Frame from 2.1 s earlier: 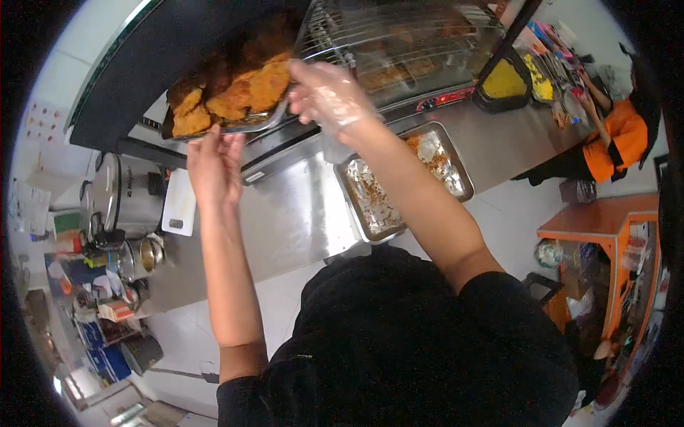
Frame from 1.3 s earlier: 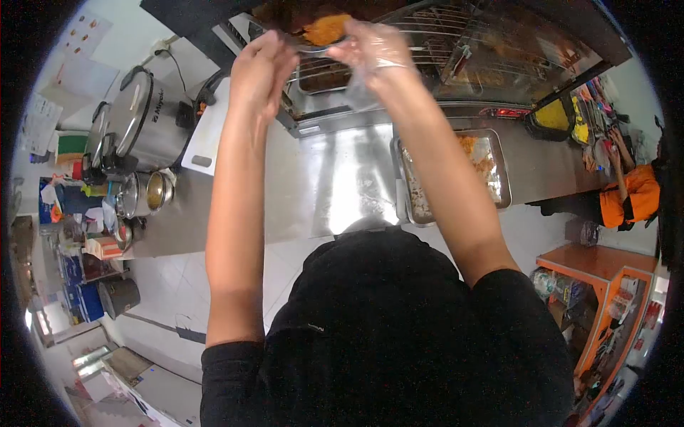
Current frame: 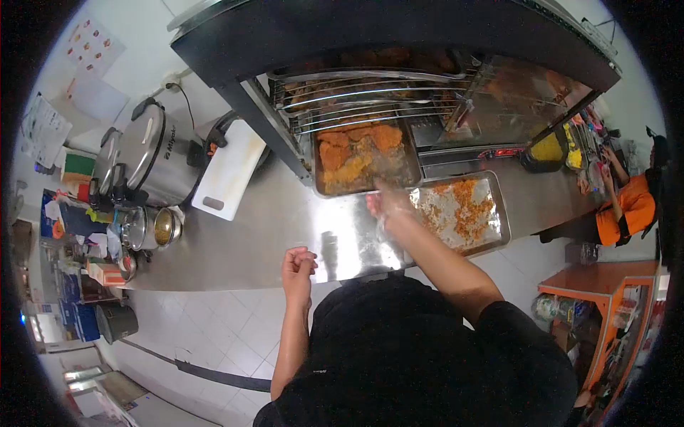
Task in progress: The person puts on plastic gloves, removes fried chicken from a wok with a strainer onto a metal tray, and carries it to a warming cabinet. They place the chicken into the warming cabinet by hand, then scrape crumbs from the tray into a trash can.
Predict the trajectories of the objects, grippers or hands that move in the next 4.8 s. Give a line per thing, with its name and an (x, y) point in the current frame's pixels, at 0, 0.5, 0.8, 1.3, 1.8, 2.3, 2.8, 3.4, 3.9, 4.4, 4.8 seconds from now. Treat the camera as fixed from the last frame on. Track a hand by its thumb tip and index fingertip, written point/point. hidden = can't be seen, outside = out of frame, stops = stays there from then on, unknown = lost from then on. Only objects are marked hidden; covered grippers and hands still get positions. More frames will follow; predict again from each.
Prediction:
metal tray with a few fried chicken pieces: (363, 156) (368, 179) (369, 181) (370, 184) (370, 184) (367, 185) (368, 185) (372, 182) (372, 182) (369, 147) (364, 131)
fried chicken piece: (359, 133) (359, 133) (359, 133) (356, 162) (372, 185) (370, 181) (368, 177) (368, 177) (368, 177) hidden hidden
fried chicken piece: (333, 139) (333, 139) (333, 139) (333, 139) (333, 139) (337, 168) (355, 158) (355, 158) (355, 158) hidden hidden
dark fried chicken piece: (332, 156) (332, 156) (332, 156) (332, 156) (332, 156) (332, 156) (332, 156) (339, 189) (347, 185) hidden hidden
left hand: (310, 256)/(306, 251) (333, 241)/(337, 244) (331, 243)/(335, 251) (333, 243)/(337, 252) (334, 244)/(338, 252) (336, 245)/(339, 252) (337, 245)/(341, 251) (343, 242)/(345, 250) (340, 240)/(341, 242) (341, 175)/(345, 174) (358, 172)/(358, 167)
right hand: (377, 180)/(376, 189) (386, 222)/(382, 235) (374, 234)/(378, 247) (370, 166)/(369, 152) (374, 174)/(374, 168) (338, 166)/(339, 159) (370, 149)/(362, 141) (344, 195)/(340, 179) (429, 207)/(430, 204) (457, 191)/(451, 188) (507, 219)/(517, 214)

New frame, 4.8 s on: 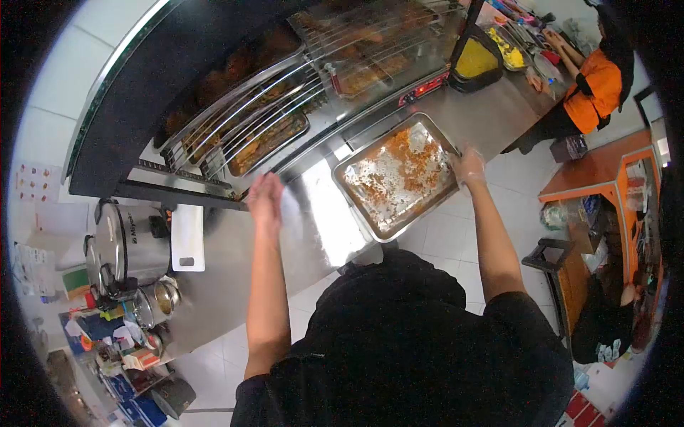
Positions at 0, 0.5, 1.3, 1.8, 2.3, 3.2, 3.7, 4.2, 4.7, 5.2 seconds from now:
metal tray with crumbs: (399, 176) (359, 200) (347, 211) (316, 241) (223, 339) (192, 400) (179, 408) outside outside outside
sliding glass cabinet door: (379, 56) (379, 56) (272, 113) (217, 172) (158, 307) hidden hidden hidden hidden hidden
left hand: (272, 184)/(271, 180) (321, 244)/(312, 246) (313, 256)/(312, 257) (293, 301)/(297, 300) (238, 387)/(240, 385) (206, 423)/(208, 422) (190, 424)/(191, 423) outside outside outside
right hand: (453, 154)/(464, 144) (416, 158)/(417, 151) (270, 181)/(262, 143) (220, 211)/(202, 186) (196, 352)/(179, 327) (188, 423)/(183, 419) (180, 424)/(174, 419) outside outside outside

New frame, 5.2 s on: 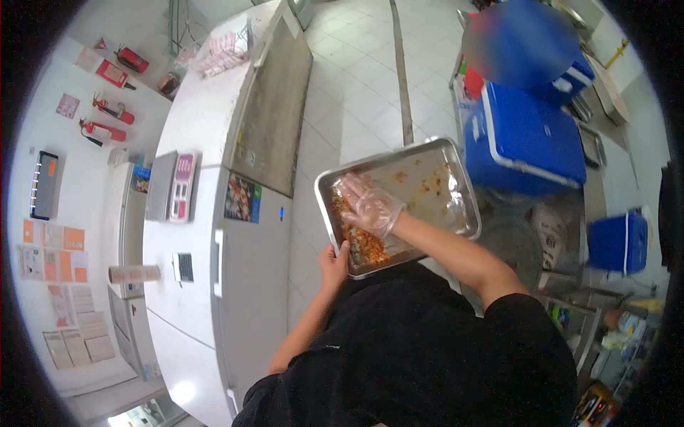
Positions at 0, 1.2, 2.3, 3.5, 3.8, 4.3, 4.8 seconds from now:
metal tray with crumbs: (398, 206) outside outside outside outside outside outside
left hand: (341, 242)/(343, 242) outside outside outside outside outside outside
right hand: (343, 212)/(340, 185) outside outside outside outside outside outside

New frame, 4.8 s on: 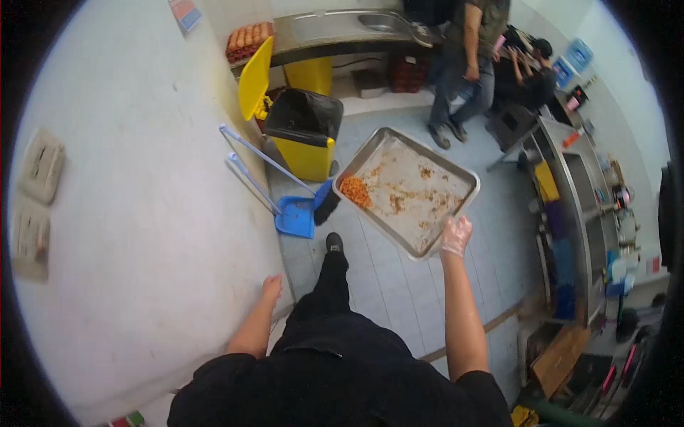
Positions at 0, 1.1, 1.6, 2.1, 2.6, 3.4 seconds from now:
metal tray with crumbs: (407, 192) (357, 72) (362, 163) (288, 401) (215, 394) (125, 421)
left hand: (281, 276)/(282, 280) (298, 282)/(302, 290) (302, 306)/(310, 307) outside (270, 396)/(273, 400) (135, 422)/(145, 426)
right hand: (448, 219)/(448, 218) (385, 63)/(387, 63) (411, 122)/(408, 123) (300, 336)/(300, 335) (231, 317)/(245, 317) (176, 295)/(179, 290)

